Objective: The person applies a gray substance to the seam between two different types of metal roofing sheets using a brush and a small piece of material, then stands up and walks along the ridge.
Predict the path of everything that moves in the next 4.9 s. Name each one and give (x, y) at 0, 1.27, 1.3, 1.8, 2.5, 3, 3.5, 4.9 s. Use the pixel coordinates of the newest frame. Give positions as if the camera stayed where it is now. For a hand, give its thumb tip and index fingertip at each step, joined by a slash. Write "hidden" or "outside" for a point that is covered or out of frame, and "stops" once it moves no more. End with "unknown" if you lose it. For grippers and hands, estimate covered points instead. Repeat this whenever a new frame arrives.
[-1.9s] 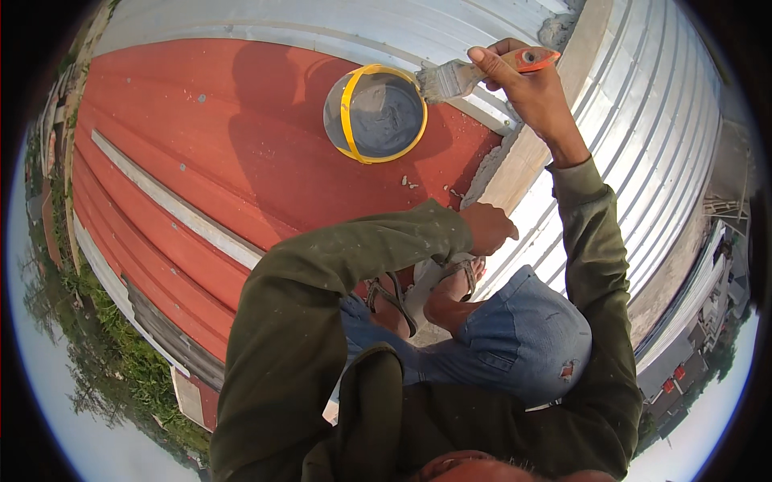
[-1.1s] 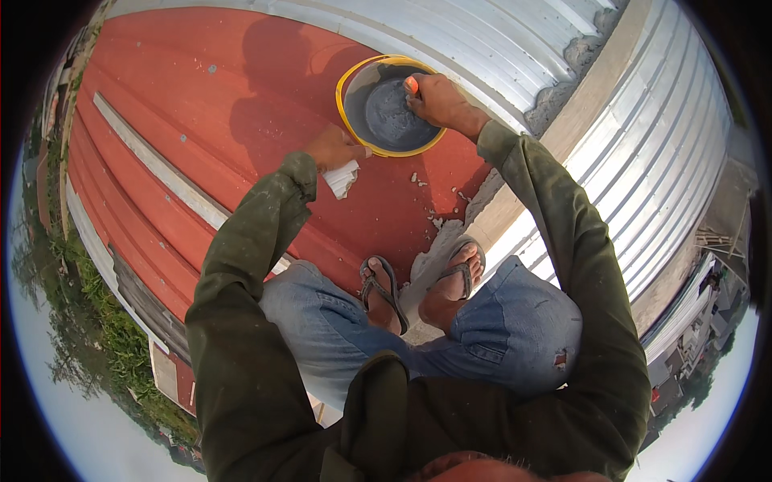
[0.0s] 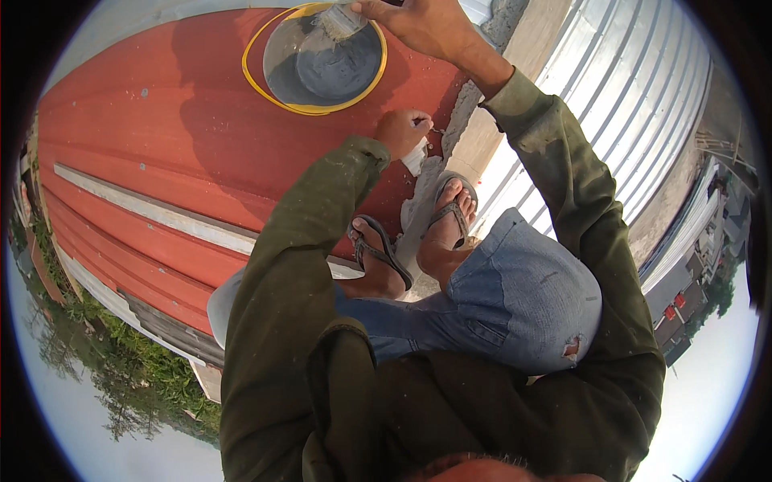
paintbrush with orange handle: (351, 14) outside outside outside (493, 89) (435, 124) (429, 133) (447, 140)
small white ribbed scrap piece: (415, 155) hidden hidden (449, 187) (355, 222) (285, 268) (282, 277) (256, 280)
left hand: (430, 123)/(428, 122) (409, 162)/(412, 157) (406, 162)/(410, 157) (477, 159)/(470, 145) (397, 193)/(382, 176) (328, 195)/(303, 162) (334, 189)/(306, 158) (304, 187)/(283, 158)
right hand: (361, 11)/(372, 3) outside outside outside (506, 80)/(502, 72) (435, 126)/(431, 117) (434, 138)/(424, 128) (457, 145)/(450, 140)

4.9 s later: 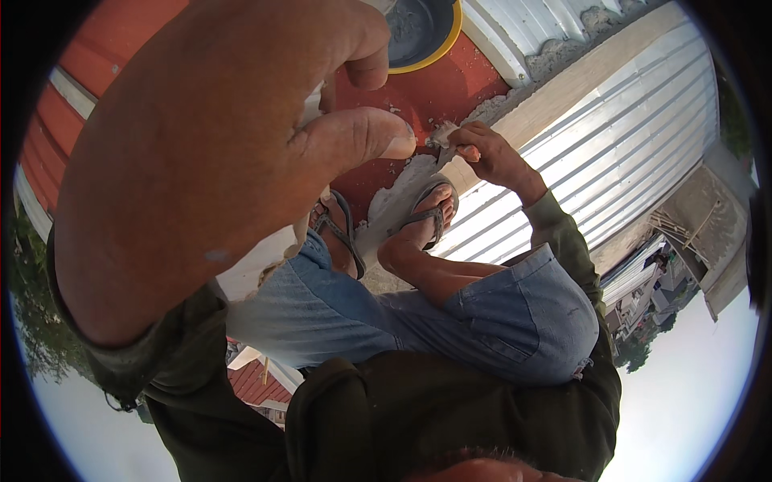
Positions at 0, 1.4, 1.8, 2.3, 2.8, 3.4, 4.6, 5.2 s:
paintbrush with orange handle: (455, 143) (435, 156) (436, 147) (524, 87) outside outside (552, 83) (554, 84)
small white ribbed scrap piece: (265, 251) (270, 230) (268, 212) (260, 166) (244, 97) (219, 94) (234, 100) (244, 97)
left hand: (399, 139)/(373, 88) (451, 140)/(401, 80) (416, 122)/(376, 81) (391, 80)/(356, 43) outside outside outside outside
right hand: (462, 151)/(458, 144) (441, 160)/(435, 153) (451, 149)/(437, 139) (524, 93)/(527, 84) outside outside (550, 79)/(559, 87) (546, 77)/(554, 86)

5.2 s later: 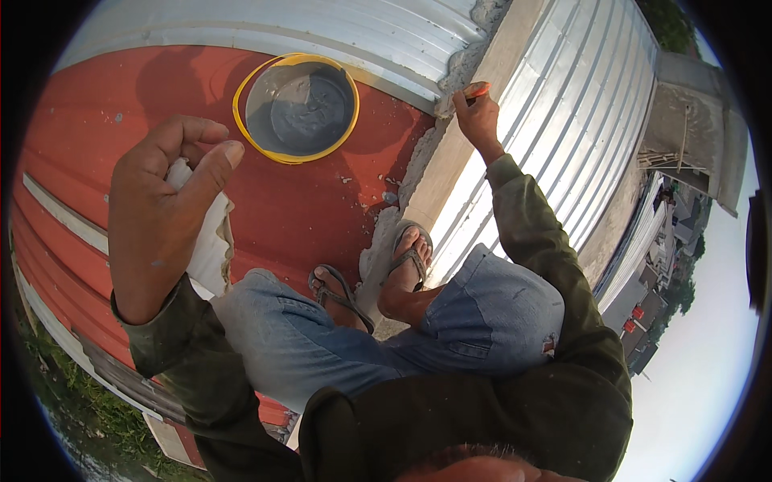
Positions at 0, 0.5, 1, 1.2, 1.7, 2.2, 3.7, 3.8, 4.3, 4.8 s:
paintbrush with orange handle: (464, 98) (468, 94) (472, 90) (472, 92) (469, 94) (475, 93) (501, 9) (500, 7) outside outside
small white ribbed scrap piece: (209, 231) (209, 229) (210, 230) (207, 232) (211, 224) (209, 225) (185, 263) (187, 261) (184, 269) (184, 269)
left hand: (233, 149)/(223, 145) (233, 148)/(223, 140) (234, 146)/(221, 136) (230, 148)/(221, 140) (230, 141)/(221, 133) (226, 140)/(217, 136) (183, 191)/(178, 193) (183, 189)/(176, 190) (182, 200)/(174, 201) (184, 195)/(175, 198)
right hand: (455, 95)/(466, 98) (463, 89)/(472, 94) (462, 90)/(473, 94) (463, 89)/(474, 94) (461, 93)/(471, 96) (468, 89)/(478, 93) (494, 9)/(502, 11) (494, 8)/(502, 10) (484, 2)/(491, 1) (490, 3)/(498, 3)

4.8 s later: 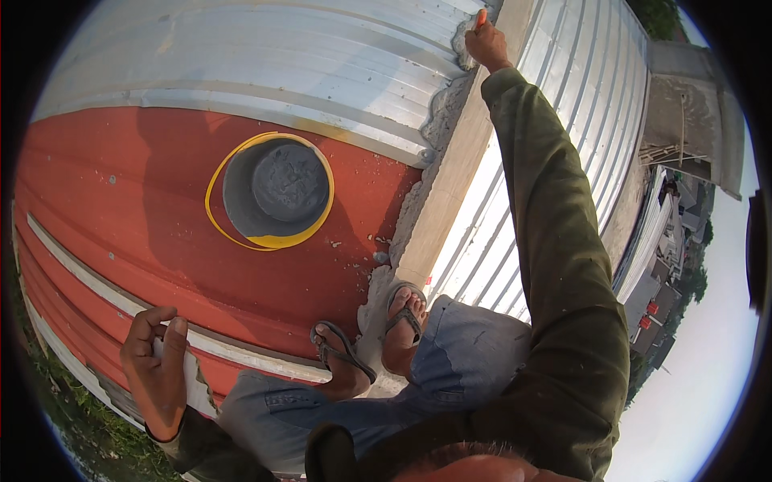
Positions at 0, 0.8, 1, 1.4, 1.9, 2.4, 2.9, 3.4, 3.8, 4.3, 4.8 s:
yellow bucket with gray interior: (277, 190) (277, 190) (277, 190) (277, 190) (277, 190) (276, 188) (224, 299) outside hidden hidden hidden
paintbrush with orange handle: (476, 24) (479, 32) (487, 32) (477, 39) (438, 149) (454, 141) (598, 301) (620, 445) (623, 436) (640, 422) (647, 411)
small white ribbed scrap piece: (193, 378) (188, 379) (187, 379) (190, 369) (190, 351) (243, 249) (220, 373) outside hidden hidden hidden
right hand: (469, 30)/(478, 29) (471, 37)/(481, 37) (478, 32)/(488, 35) (468, 40)/(475, 42) (436, 148)/(441, 148) (449, 143)/(460, 147) (606, 295)/(595, 298) (622, 445)/(615, 446) (623, 440)/(619, 438) (639, 427)/(636, 424) (649, 413)/(642, 411)

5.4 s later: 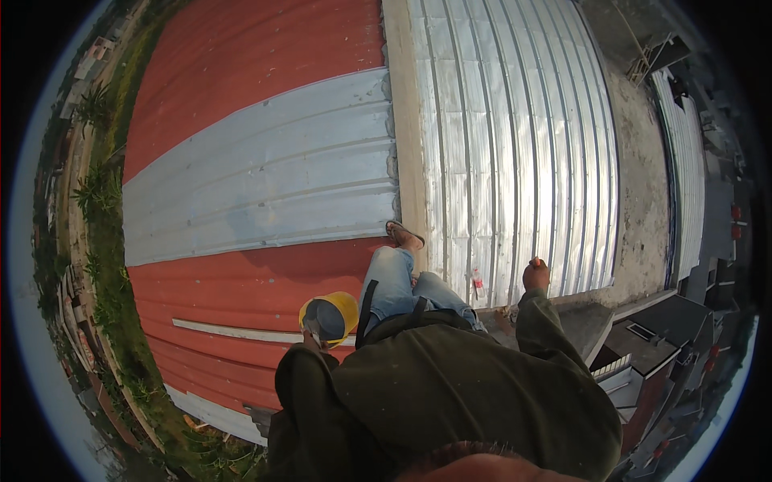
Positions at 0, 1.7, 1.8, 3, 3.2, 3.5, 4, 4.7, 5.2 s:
yellow bucket with gray interior: (329, 319) (306, 143) (306, 142) (334, 115) (340, 113) (346, 117) (347, 116) (349, 126) (348, 126)
paintbrush with orange handle: (536, 263) (482, 78) (482, 79) (418, 83) (405, 86) (392, 87) (389, 83) (385, 90) (375, 99)
small white ribbed scrap piece: (316, 337) (305, 181) (307, 178) (343, 133) (351, 129) (357, 130) (345, 129) (343, 143) (354, 174)
left hand: (302, 331)/(312, 333) (286, 168)/(298, 173) (288, 165)/(300, 170) (330, 122)/(337, 130) (338, 119)/(345, 126) (346, 121)/(352, 125) (342, 116)/(347, 122) (330, 131)/(331, 137) (346, 164)/(340, 176)
right hand: (534, 263)/(532, 264) (480, 77)/(479, 79) (483, 77)/(482, 80) (415, 83)/(416, 84) (403, 84)/(404, 86) (389, 85)/(391, 86) (384, 83)/(387, 84) (377, 95)/(374, 94) (366, 103)/(365, 102)

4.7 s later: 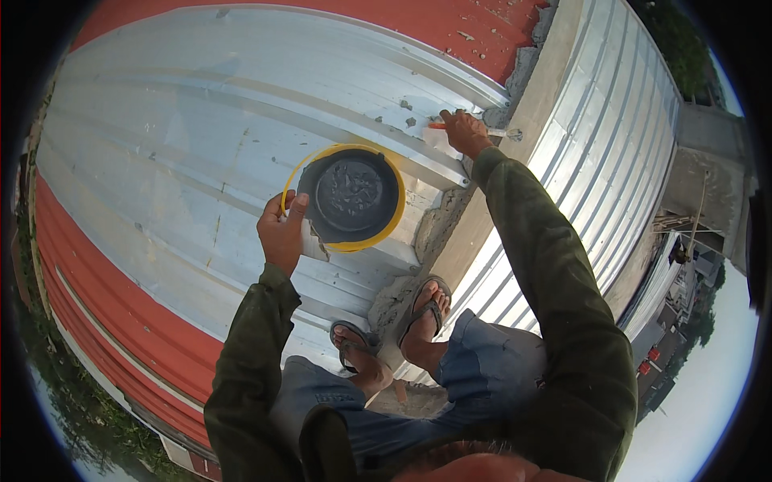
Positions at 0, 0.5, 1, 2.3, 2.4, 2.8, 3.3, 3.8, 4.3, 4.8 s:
paintbrush with orange handle: (475, 129) (441, 127) (461, 135) (430, 126) (439, 126) (530, 226) (487, 212) (363, 166) (352, 182) (354, 169)
small white ribbed scrap piece: (311, 242) (311, 258) (330, 257) (293, 272) (296, 265) (278, 244) (272, 261) (266, 253) (292, 239) (307, 230)
left hand: (293, 193)/(290, 195) (303, 231)/(282, 240) (330, 233)/(314, 229) (292, 247)/(289, 251) (295, 242)/(291, 245) (281, 218)/(276, 219) (283, 234)/(273, 226) (283, 236)/(277, 219) (316, 212)/(294, 202) (313, 195)/(309, 206)
right hand: (451, 126)/(447, 118) (418, 123)/(418, 117) (444, 130)/(446, 126) (398, 122)/(414, 114) (407, 123)/(423, 116) (506, 228)/(505, 225) (466, 194)/(471, 192) (355, 160)/(354, 161) (348, 185)/(349, 167) (346, 176)/(352, 161)

